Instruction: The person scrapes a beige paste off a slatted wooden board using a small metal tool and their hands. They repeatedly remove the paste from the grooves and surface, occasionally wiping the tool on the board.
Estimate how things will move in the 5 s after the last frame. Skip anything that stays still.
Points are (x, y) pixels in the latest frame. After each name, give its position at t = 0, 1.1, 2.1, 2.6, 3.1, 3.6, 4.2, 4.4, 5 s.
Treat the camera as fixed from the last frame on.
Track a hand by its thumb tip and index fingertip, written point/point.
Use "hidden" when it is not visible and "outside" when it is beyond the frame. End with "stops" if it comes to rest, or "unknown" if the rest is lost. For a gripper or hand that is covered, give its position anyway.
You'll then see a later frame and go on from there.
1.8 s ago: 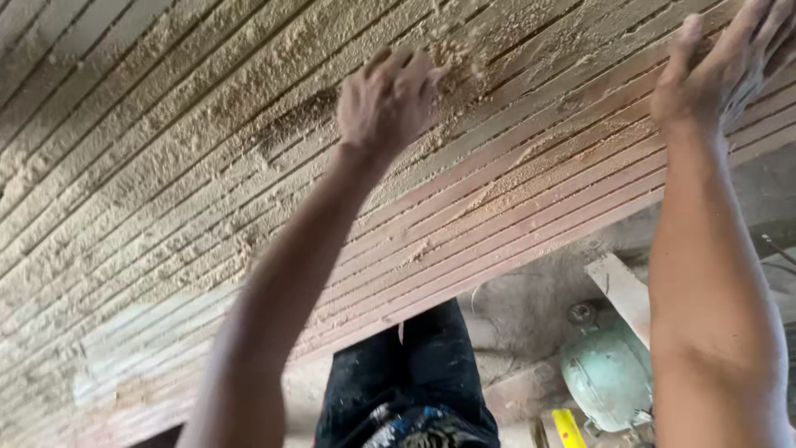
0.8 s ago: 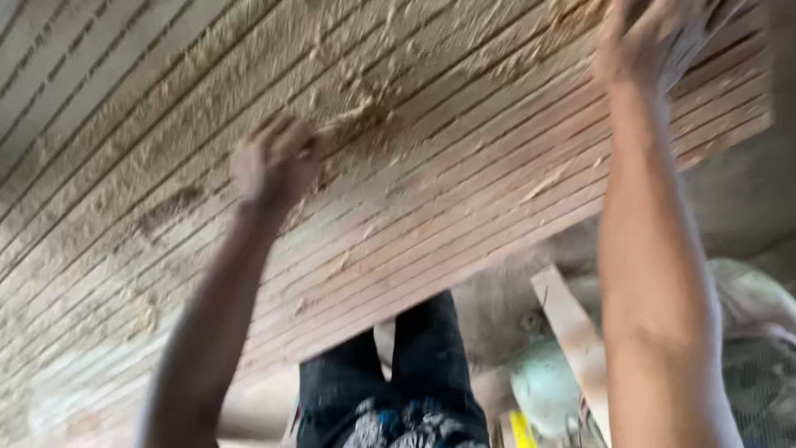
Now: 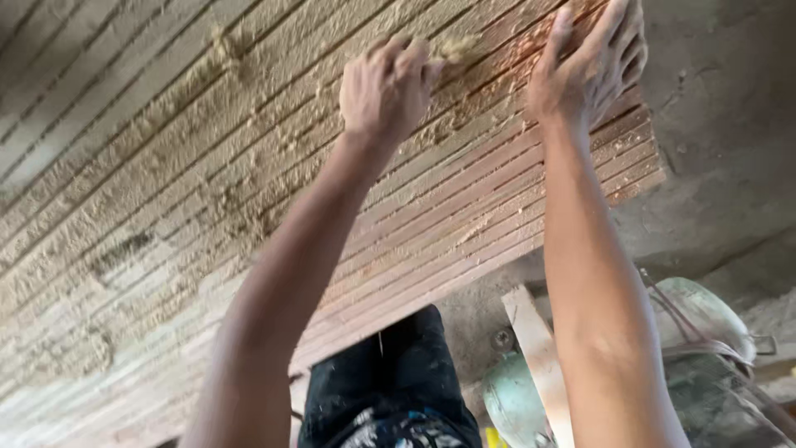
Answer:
small metal scraping tool with dark blue handle: (438, 60) outside outside outside outside (367, 81) (273, 107) (355, 127) (267, 150)
left hand: (426, 54)/(408, 61) outside (413, 116)/(370, 75) (407, 128)/(370, 89) (408, 131)/(371, 94) (381, 145)/(336, 113) (252, 304)/(254, 309) (185, 325)/(183, 322) (176, 320)/(160, 315)
right hand: (568, 20)/outside (588, 17)/outside outside outside outside (382, 77)/(373, 70) (293, 112)/(285, 107) (320, 125)/(320, 125) (264, 152)/(270, 151)

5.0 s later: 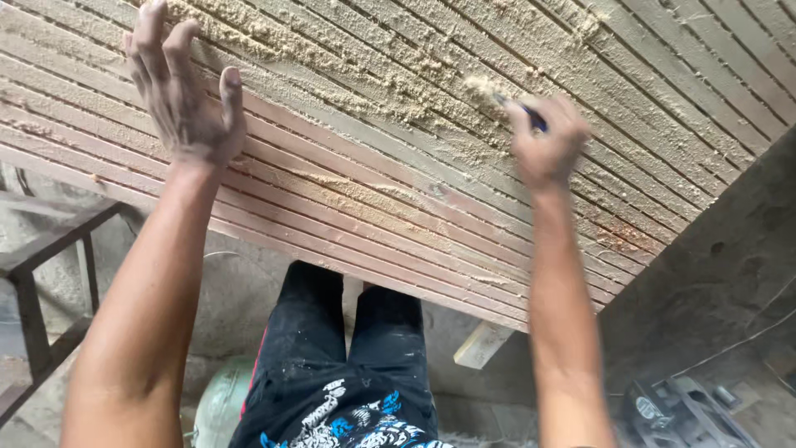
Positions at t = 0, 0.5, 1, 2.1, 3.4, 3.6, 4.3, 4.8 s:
small metal scraping tool with dark blue handle: (517, 109) (522, 122) (568, 148) (335, 10) outside outside outside outside
left hand: (234, 84)/(200, 48) (237, 77)/(194, 31) (231, 71)/(187, 25) (224, 74)/(178, 28) outside outside outside outside
right hand: (516, 108)/(516, 112) (512, 110)/(514, 112) (560, 138)/(570, 136) (335, 4)/(341, 3) outside outside outside outside

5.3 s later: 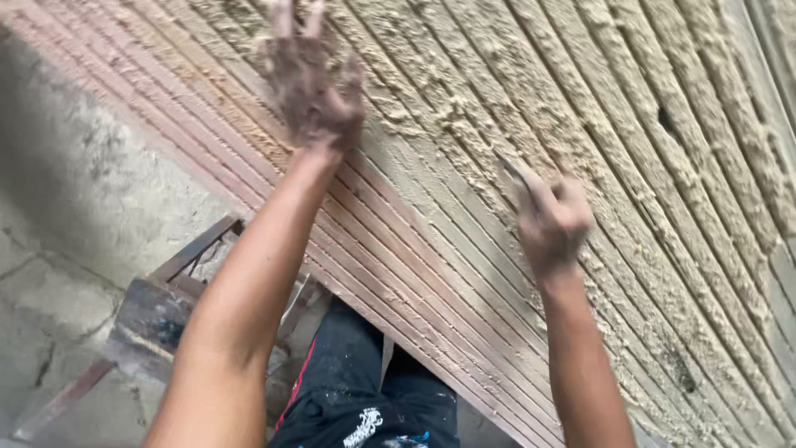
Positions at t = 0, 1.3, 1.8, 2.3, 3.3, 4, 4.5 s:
small metal scraping tool with dark blue handle: (520, 180) outside outside outside hidden hidden outside
left hand: (347, 46)/outside outside outside outside outside outside outside
right hand: (514, 175)/(520, 160) outside outside outside outside outside outside

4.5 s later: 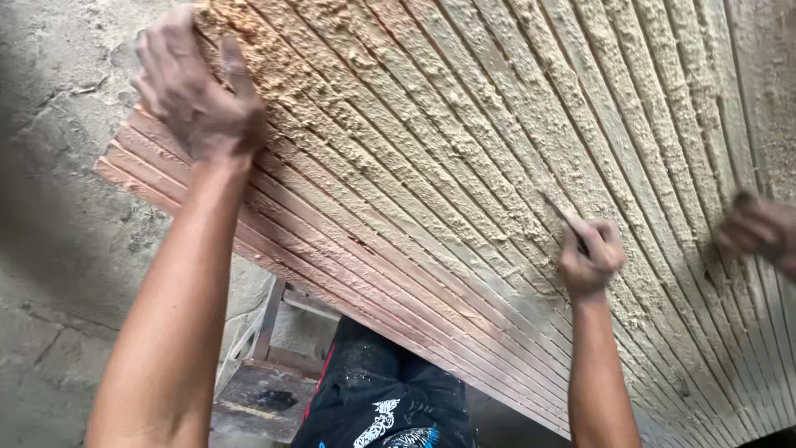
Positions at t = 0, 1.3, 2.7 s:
small metal scraping tool with dark blue handle: (566, 220) (587, 258) (684, 386)
right hand: (559, 212)/(563, 206) (596, 273)/(598, 272) (691, 387)/(687, 390)

